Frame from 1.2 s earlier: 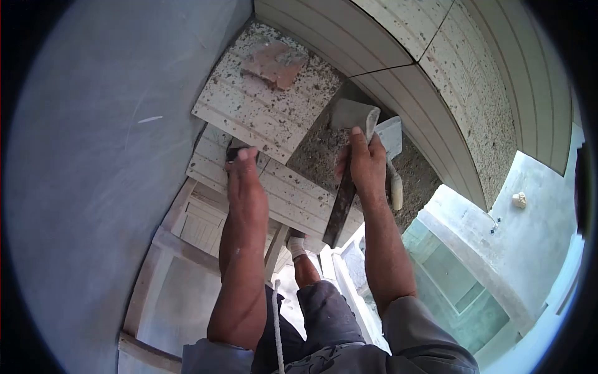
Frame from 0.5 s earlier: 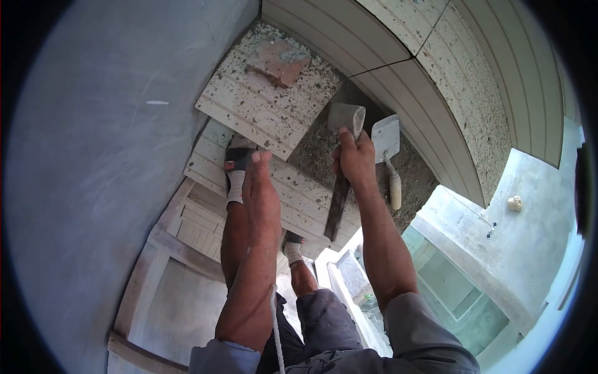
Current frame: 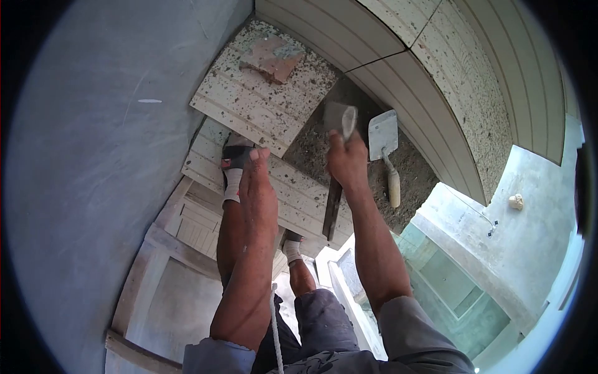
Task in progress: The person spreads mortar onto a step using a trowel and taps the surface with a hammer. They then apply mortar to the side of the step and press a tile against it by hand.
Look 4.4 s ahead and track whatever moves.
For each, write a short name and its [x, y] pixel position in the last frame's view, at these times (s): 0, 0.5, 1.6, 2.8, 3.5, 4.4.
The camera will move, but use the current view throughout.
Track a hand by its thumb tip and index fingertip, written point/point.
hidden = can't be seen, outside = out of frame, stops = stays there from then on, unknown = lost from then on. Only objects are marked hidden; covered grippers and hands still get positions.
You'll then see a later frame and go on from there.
masonry hammer with flat blade: [344, 120] [341, 122] [322, 178] [305, 190] [313, 192] [318, 199]
left hand: [253, 152]/[262, 152] [254, 154]/[263, 152] [247, 155]/[258, 158] [251, 168]/[276, 169] [259, 172]/[289, 173] [262, 170]/[291, 173]
right hand: [336, 132]/[339, 136] [334, 138]/[340, 138] [325, 191]/[333, 182] [315, 209]/[320, 199] [321, 214]/[328, 204] [322, 223]/[332, 214]

